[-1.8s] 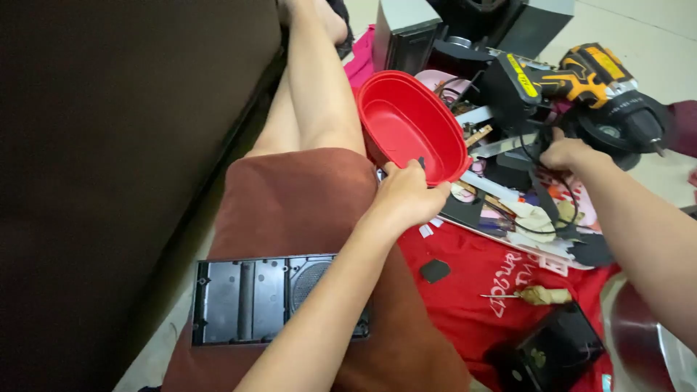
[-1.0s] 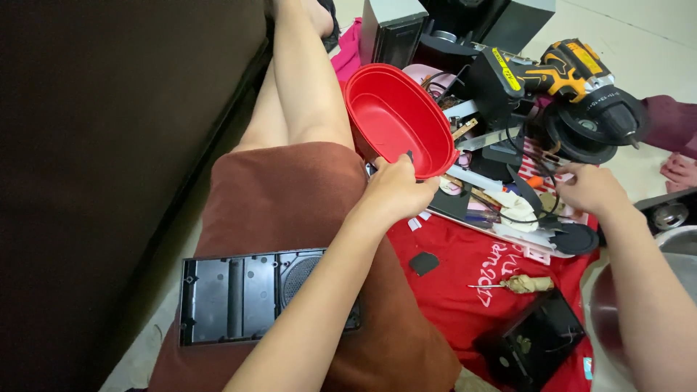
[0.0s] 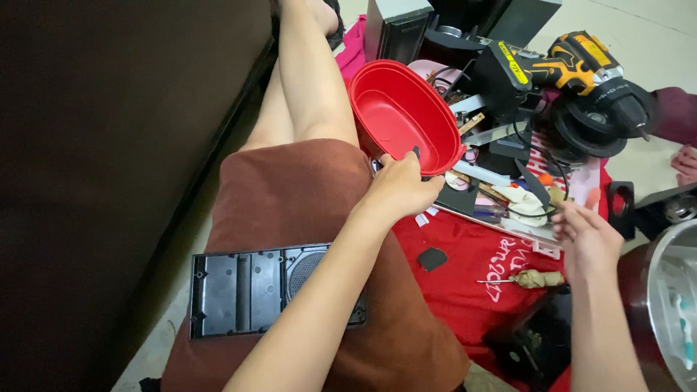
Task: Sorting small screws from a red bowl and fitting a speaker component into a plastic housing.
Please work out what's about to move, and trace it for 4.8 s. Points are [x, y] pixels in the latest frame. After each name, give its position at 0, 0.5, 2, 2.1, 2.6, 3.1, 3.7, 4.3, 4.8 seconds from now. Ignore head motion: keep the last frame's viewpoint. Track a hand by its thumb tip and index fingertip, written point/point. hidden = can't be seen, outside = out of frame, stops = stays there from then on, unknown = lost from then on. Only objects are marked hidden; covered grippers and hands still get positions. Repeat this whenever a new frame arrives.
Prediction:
small speaker driver with silver back: hidden hidden [674, 180] [655, 184] [470, 201] [290, 276] [346, 314] [395, 296] [335, 314]
gray ring magnet: hidden hidden hidden hidden [435, 193] [256, 270] [269, 335] [394, 319] [362, 327]
left hand: [438, 177]/[413, 167] [435, 178]/[409, 156] [448, 190]/[437, 179] [450, 189]/[442, 185] [423, 223]/[425, 179] [285, 296]/[254, 239] [288, 368]/[276, 302] outside/[371, 351] [353, 391]/[345, 284]
right hand: [570, 209]/[563, 203] [579, 165]/[574, 171] [644, 210]/[650, 213] [620, 212]/[614, 199] [455, 212]/[451, 206] [414, 252]/[311, 224] [450, 267]/[354, 241] [457, 258]/[392, 255] [400, 267]/[317, 278]

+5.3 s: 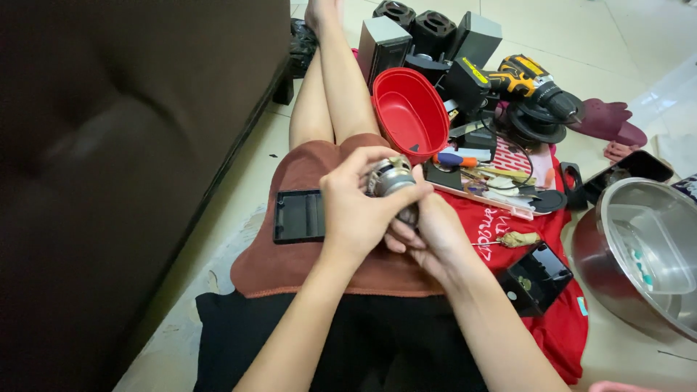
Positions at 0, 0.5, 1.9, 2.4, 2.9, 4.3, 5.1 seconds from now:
small speaker driver with silver back: [390, 180] [272, 182] [368, 211] [364, 209] [366, 209] [488, 216] [508, 241]
gray ring magnet: [408, 215] [486, 224] [473, 228] [472, 228] [471, 228] hidden hidden
left hand: [428, 185]/[399, 153] [240, 138]/[281, 136] [375, 224]/[373, 199] [368, 225]/[368, 197] [371, 228]/[371, 194] [496, 241]/[485, 204] [491, 246]/[481, 231]
right hand: [421, 159]/[393, 198] [506, 201]/[479, 203] [492, 210]/[469, 208] [492, 211]/[471, 208] [491, 211]/[468, 208] [498, 195]/[481, 193] [515, 231]/[500, 227]

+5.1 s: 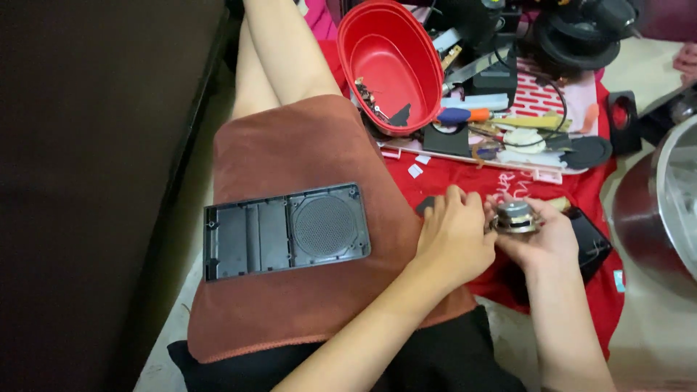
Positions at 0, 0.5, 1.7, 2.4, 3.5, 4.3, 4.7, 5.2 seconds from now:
red oval plastic bowl: [390, 68] [390, 68] [513, 38] [632, 120] [398, 130] [579, 134] [580, 125] [580, 125]
small speaker driver with silver back: [515, 218] hidden [570, 96] stops
left hand: [488, 233]/[476, 212] [480, 232]/[465, 213] [476, 246]/[458, 226] [465, 246]/[454, 235] [452, 237]/[448, 235] [451, 249]/[453, 248] [457, 222]/[461, 214] [433, 77]/[414, 64]
right hand: [526, 199]/[509, 194] [618, 95]/[597, 95] [523, 117]/[516, 106] [613, 181]/[599, 171] [436, 173]/[427, 183] [569, 186]/[558, 185] [475, 172]/[481, 177] [496, 144]/[489, 144]

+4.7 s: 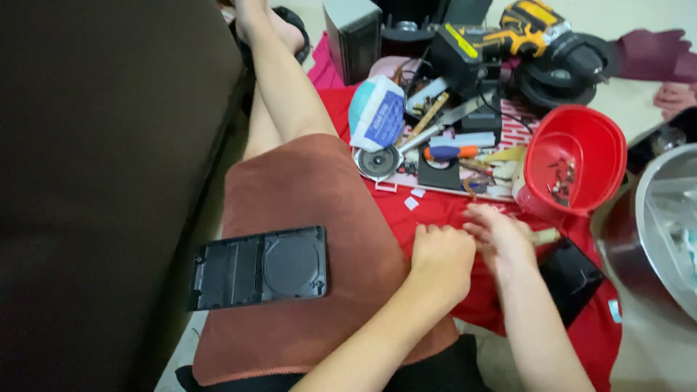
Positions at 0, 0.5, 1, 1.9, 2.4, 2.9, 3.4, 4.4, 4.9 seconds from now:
red oval plastic bowl: [573, 161] [573, 161] [573, 161] [567, 155] [438, 143] [427, 142] [427, 141] [437, 135] [437, 135]
blue and white tissue packet: [377, 112] [382, 102] [370, 86] [375, 88] [382, 84] [373, 86] stops
left hand: [450, 259]/[455, 250] [426, 117]/[408, 106] [358, 109]/[357, 110] [386, 105]/[354, 105] [376, 91]/[379, 104] [391, 122]/[382, 114] [397, 130]/[376, 99] [546, 239]/[564, 176] [538, 224]/[559, 174]
right hand: [470, 207]/[478, 211] [485, 181]/[480, 181] [470, 197]/[462, 198] [551, 184]/[516, 195] [457, 192]/[434, 207] [446, 197]/[427, 211] [475, 182]/[449, 207] [636, 142]/[628, 136] [585, 112]/[590, 93]

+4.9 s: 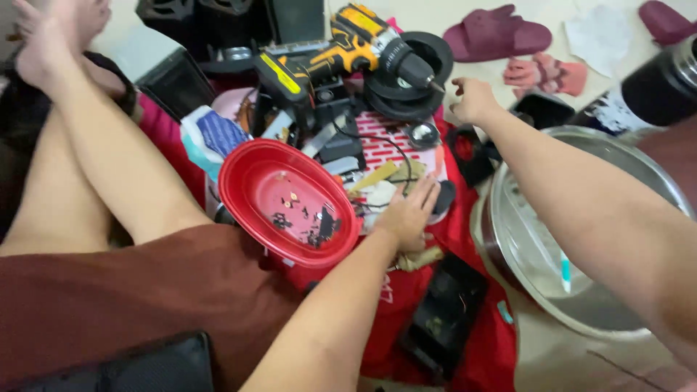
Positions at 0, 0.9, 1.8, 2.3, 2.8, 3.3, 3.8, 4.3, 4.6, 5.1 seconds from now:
speaker driver with black cone and dark magnet: hidden [463, 122] [361, 135] [266, 249] outside outside outside hidden hidden hidden
brown towel: [174, 299] [174, 299] [174, 299] [174, 299] [174, 299] [174, 299] outside outside outside outside
left hand: [428, 242]/[435, 185] [437, 247]/[442, 191] [370, 263]/[368, 256] [191, 382]/[179, 316] outside [115, 376]/[194, 390] outside outside outside [200, 370]/[249, 358]
right hand: [453, 105]/[454, 84] [468, 137]/[460, 139] [380, 151]/[379, 160] [286, 261]/[288, 271] outside [309, 346]/[331, 323] [310, 335]/[324, 310] outside outside [107, 373]/[174, 366]

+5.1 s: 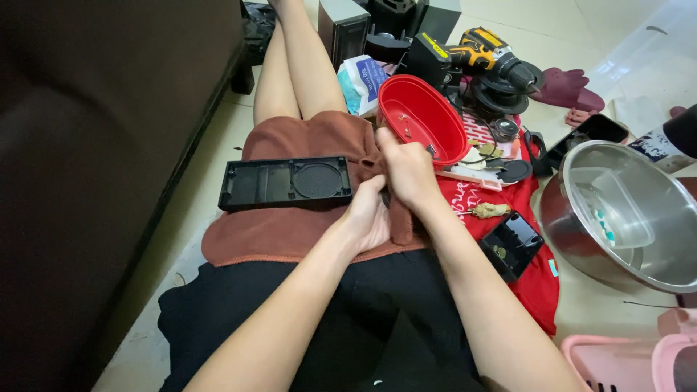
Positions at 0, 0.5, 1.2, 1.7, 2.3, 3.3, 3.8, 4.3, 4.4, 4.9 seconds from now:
speaker driver with black cone and dark magnet: hidden [397, 199] hidden hidden [425, 184] hidden hidden [412, 191] stops
left hand: [392, 169]/[417, 177] [409, 157]/[424, 176] [347, 145]/[386, 156] [374, 144]/[418, 169] [384, 142]/[418, 176] [344, 145]/[391, 155] [348, 142]/[399, 157] [405, 165]/[396, 181] [403, 167]/[398, 180] [389, 175]/[398, 178]
right hand: [374, 132]/[374, 166] [415, 136]/[406, 155] [380, 157]/[382, 175] [396, 160]/[407, 159] [457, 139]/[438, 149] [335, 188]/[345, 163] [369, 162]/[363, 155] [434, 154]/[426, 154] [451, 154]/[444, 152] [377, 178]/[381, 168]

